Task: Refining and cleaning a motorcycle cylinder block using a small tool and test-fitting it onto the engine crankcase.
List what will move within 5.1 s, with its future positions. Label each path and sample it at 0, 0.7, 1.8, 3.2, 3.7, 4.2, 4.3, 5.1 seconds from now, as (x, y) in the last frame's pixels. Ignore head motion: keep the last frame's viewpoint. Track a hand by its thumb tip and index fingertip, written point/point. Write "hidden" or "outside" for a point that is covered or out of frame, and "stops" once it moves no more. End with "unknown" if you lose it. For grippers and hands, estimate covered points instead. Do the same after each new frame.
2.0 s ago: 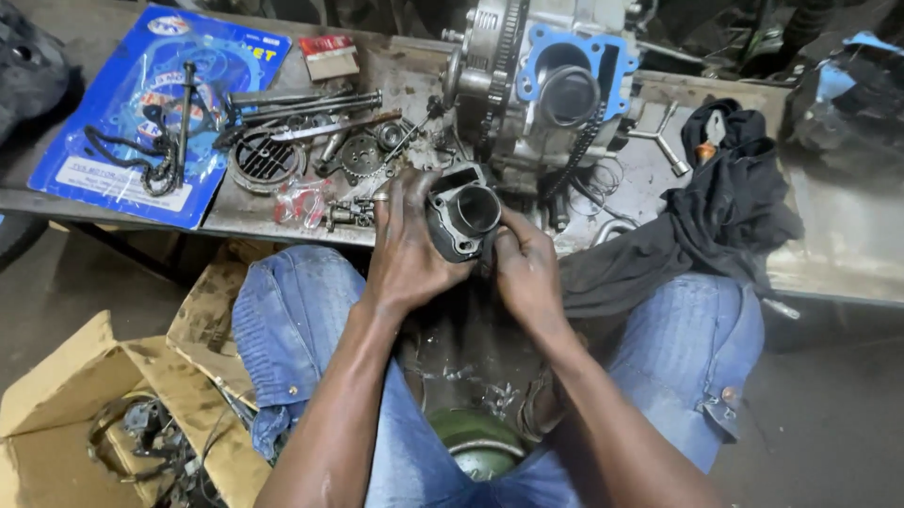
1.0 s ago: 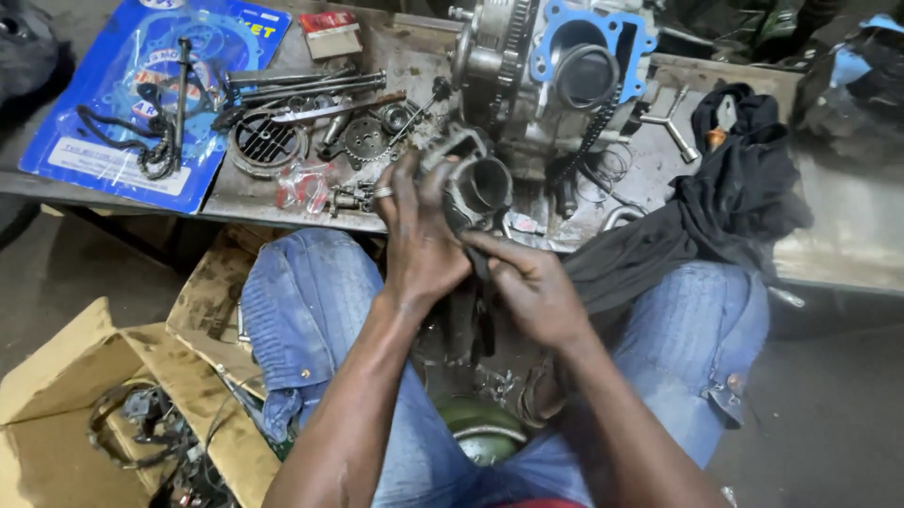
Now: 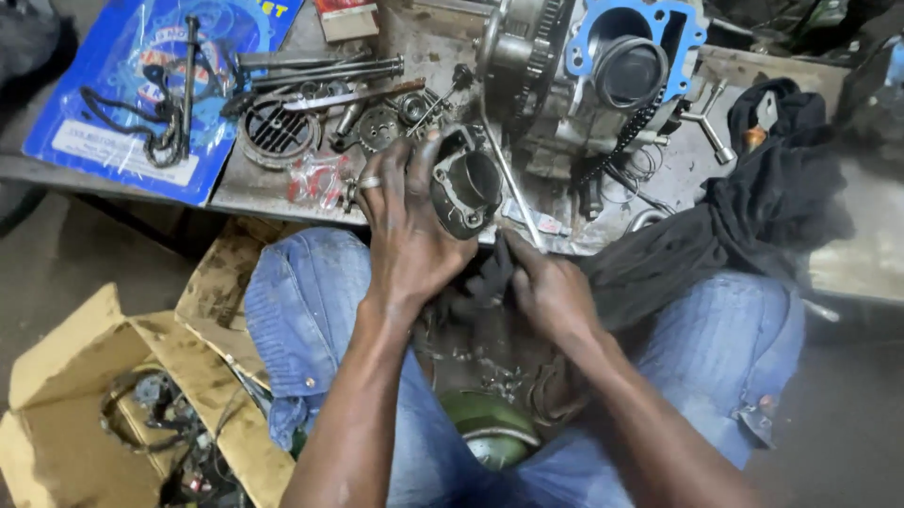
large black cloth rag: (713, 233) (704, 226) (719, 216) (732, 227) (736, 226) (725, 230) (739, 225) (745, 224)
left hand: (467, 220)/(434, 140) (445, 216)/(434, 142) (457, 226)/(417, 137) (449, 222)/(445, 146) (454, 223)/(437, 145) (462, 231)/(434, 139) (460, 232)/(439, 140) (483, 259)/(393, 140)
right hand: (514, 279)/(497, 238) (474, 264)/(449, 213) (522, 252)/(498, 217) (475, 261)/(458, 224) (467, 227)/(464, 174) (526, 273)/(514, 247) (518, 264)/(500, 222) (606, 183)/(600, 143)

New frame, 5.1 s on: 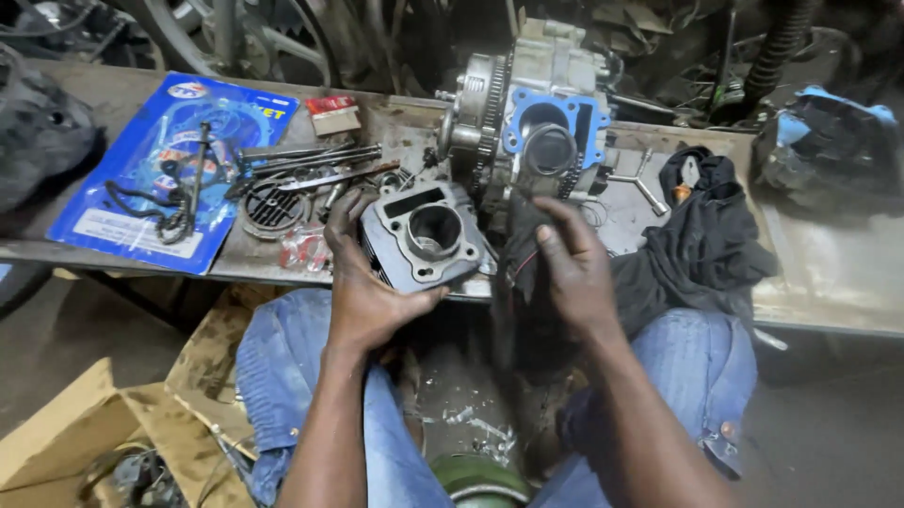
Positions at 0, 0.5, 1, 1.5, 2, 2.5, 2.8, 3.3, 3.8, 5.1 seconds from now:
finned metal cylinder block: (425, 237) (474, 260) (455, 251) (511, 240) (422, 262) (402, 253) (388, 255) (401, 261) (406, 270) (446, 267)
large black cloth rag: (671, 261) (680, 259) (699, 254) (699, 254) (681, 264) (667, 265) (657, 267) (671, 266) (674, 271) (650, 263)
left hand: (446, 297)/(365, 200) (478, 301)/(447, 232) (470, 330)/(382, 198) (506, 332)/(481, 251) (363, 275)/(393, 239) (359, 272)/(370, 241) (353, 282)/(361, 245) (362, 287)/(373, 248) (386, 287)/(378, 247) (462, 288)/(411, 237)
right hand: (544, 230)/(537, 198) (518, 241)/(497, 224) (554, 235)/(479, 232) (567, 269)/(541, 225) (522, 282)/(524, 245) (457, 311)/(456, 294) (503, 266)/(503, 249) (500, 281)/(494, 259) (461, 307)/(455, 260) (505, 266)/(488, 253)

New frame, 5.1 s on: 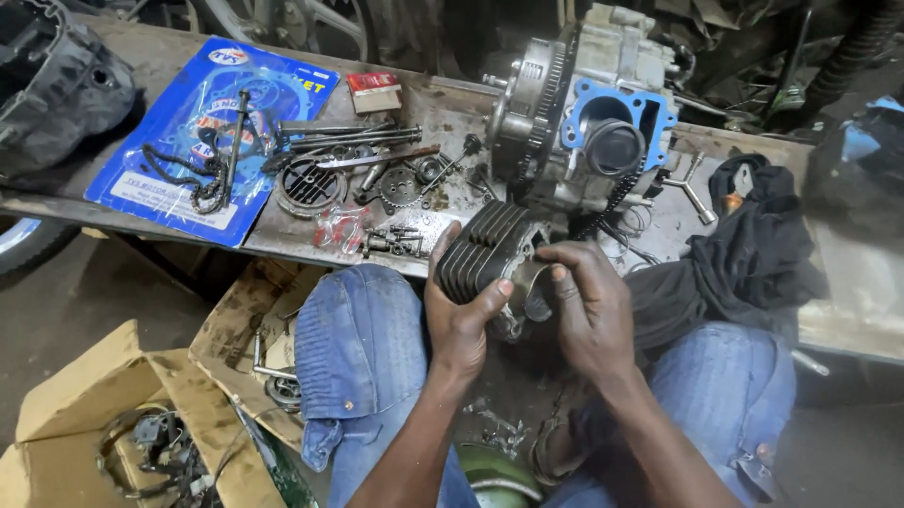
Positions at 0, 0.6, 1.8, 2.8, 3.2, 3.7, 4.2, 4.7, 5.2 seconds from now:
finned metal cylinder block: (492, 261) (513, 285) (518, 284) (524, 300) (513, 293) (564, 333) (551, 370) (613, 356) (500, 291)
large black cloth rag: (713, 275) (692, 257) (687, 252) (706, 268) (705, 276) (749, 274) (749, 274) (749, 274) (728, 287)
left hand: (510, 285)/(456, 227) (518, 302)/(507, 259) (502, 283)/(507, 263) (514, 303)/(519, 278) (461, 295)/(494, 255) (538, 316)/(540, 245) (504, 293)/(531, 253) (604, 430)/(588, 278) (484, 310)/(491, 240)
right hand: (558, 266)/(539, 250) (587, 278)/(599, 261) (564, 340)/(562, 313) (596, 335)/(583, 312) (682, 305)/(678, 287) (623, 301)/(587, 316) (594, 325)/(564, 330) (664, 307)/(636, 310) (631, 365)/(617, 315)

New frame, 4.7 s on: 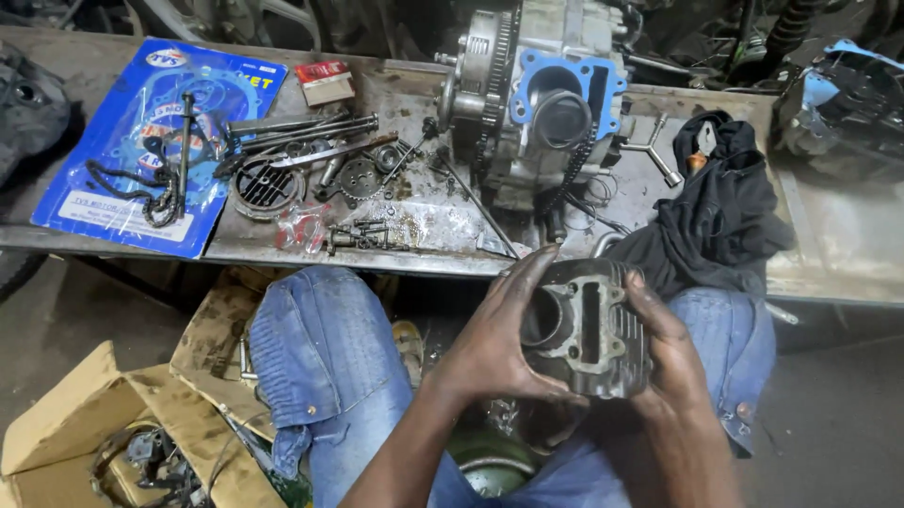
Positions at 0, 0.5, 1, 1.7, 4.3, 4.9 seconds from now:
finned metal cylinder block: (582, 327) (464, 275) (453, 266) (512, 309) (479, 268) (518, 277)
large black cloth rag: (706, 233) (682, 250) (676, 258) (671, 261) (714, 238) (692, 247)
left hand: (575, 402)/(550, 253) (445, 296)/(453, 224) (397, 282)/(433, 240) (483, 348)/(503, 242) (415, 278)/(459, 224) (479, 317)/(501, 208)
right hand: (630, 275)/(603, 279) (597, 335)/(579, 288) (487, 331)/(494, 306) (517, 384)/(517, 375) (723, 284)/(772, 194) (581, 370)/(572, 362)

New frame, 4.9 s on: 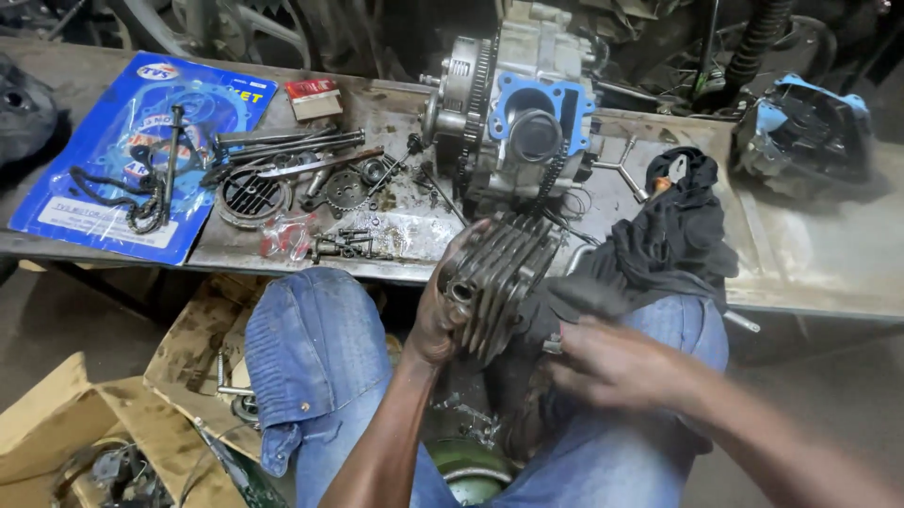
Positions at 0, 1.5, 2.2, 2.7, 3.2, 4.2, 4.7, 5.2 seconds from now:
finned metal cylinder block: (497, 282) (567, 306) (515, 291) (429, 279) (458, 300) (458, 287) (481, 297) (467, 292)
large black cloth rag: (657, 254) (677, 233) (665, 257) (656, 249) (672, 230) (657, 240) (676, 255) (677, 258)
left hand: (461, 318)/(482, 218) (525, 354)/(503, 211) (471, 283)/(491, 272) (384, 270)/(418, 266) (360, 280)/(385, 279) (415, 251)/(458, 260) (428, 252)/(478, 265) (419, 251)/(468, 257)
right hand: (559, 373)/(550, 365) (613, 353)/(598, 329) (527, 307)/(527, 290) (729, 166)/(730, 152) (756, 186)/(756, 173) (564, 285)/(559, 273) (506, 297)/(515, 287) (493, 325)/(511, 339)

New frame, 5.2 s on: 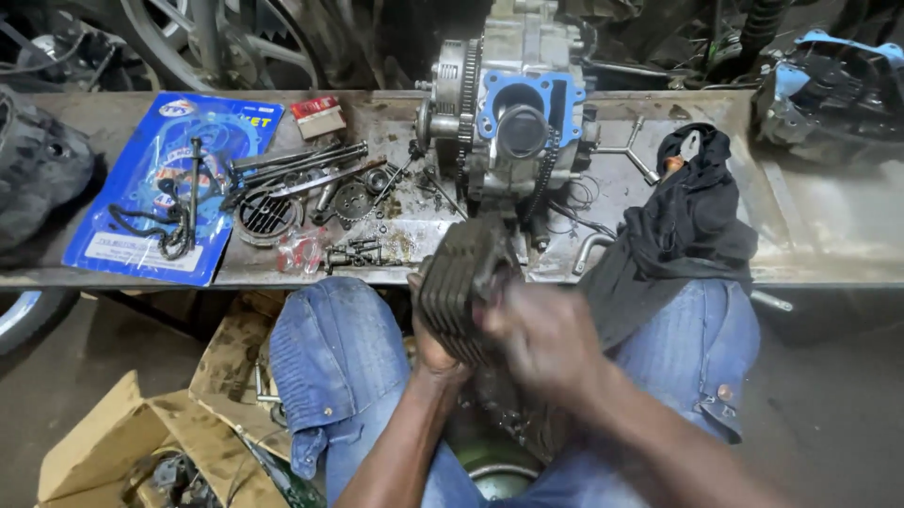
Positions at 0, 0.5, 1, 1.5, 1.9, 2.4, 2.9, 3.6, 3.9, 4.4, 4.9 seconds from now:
finned metal cylinder block: (466, 289) (465, 296) (476, 295) (472, 308) (469, 295) (462, 286) (441, 229) (444, 245) (431, 237) (437, 252) (434, 245)
large black cloth rag: (668, 240) (662, 242) (686, 245) (674, 242) (685, 240) (669, 247) (689, 251) (665, 234) (659, 228) (665, 231) (674, 240)
left hand: (416, 253)/(464, 255) (414, 274)/(456, 261) (434, 264)/(479, 256) (445, 277)/(490, 268) (427, 271)/(472, 261) (423, 265)/(471, 250) (403, 207)/(455, 191) (392, 222)/(444, 203) (367, 217)/(415, 195) (382, 229)/(426, 208) (385, 229)/(426, 208)
right hand: (487, 320)/(509, 333) (496, 233)/(506, 265) (514, 331)/(529, 351) (504, 266)/(517, 290) (499, 331)/(527, 341) (483, 309)/(510, 330) (486, 217)/(502, 245) (451, 245)/(486, 259) (471, 282)/(506, 287) (454, 193)/(469, 227) (468, 261)/(485, 277)

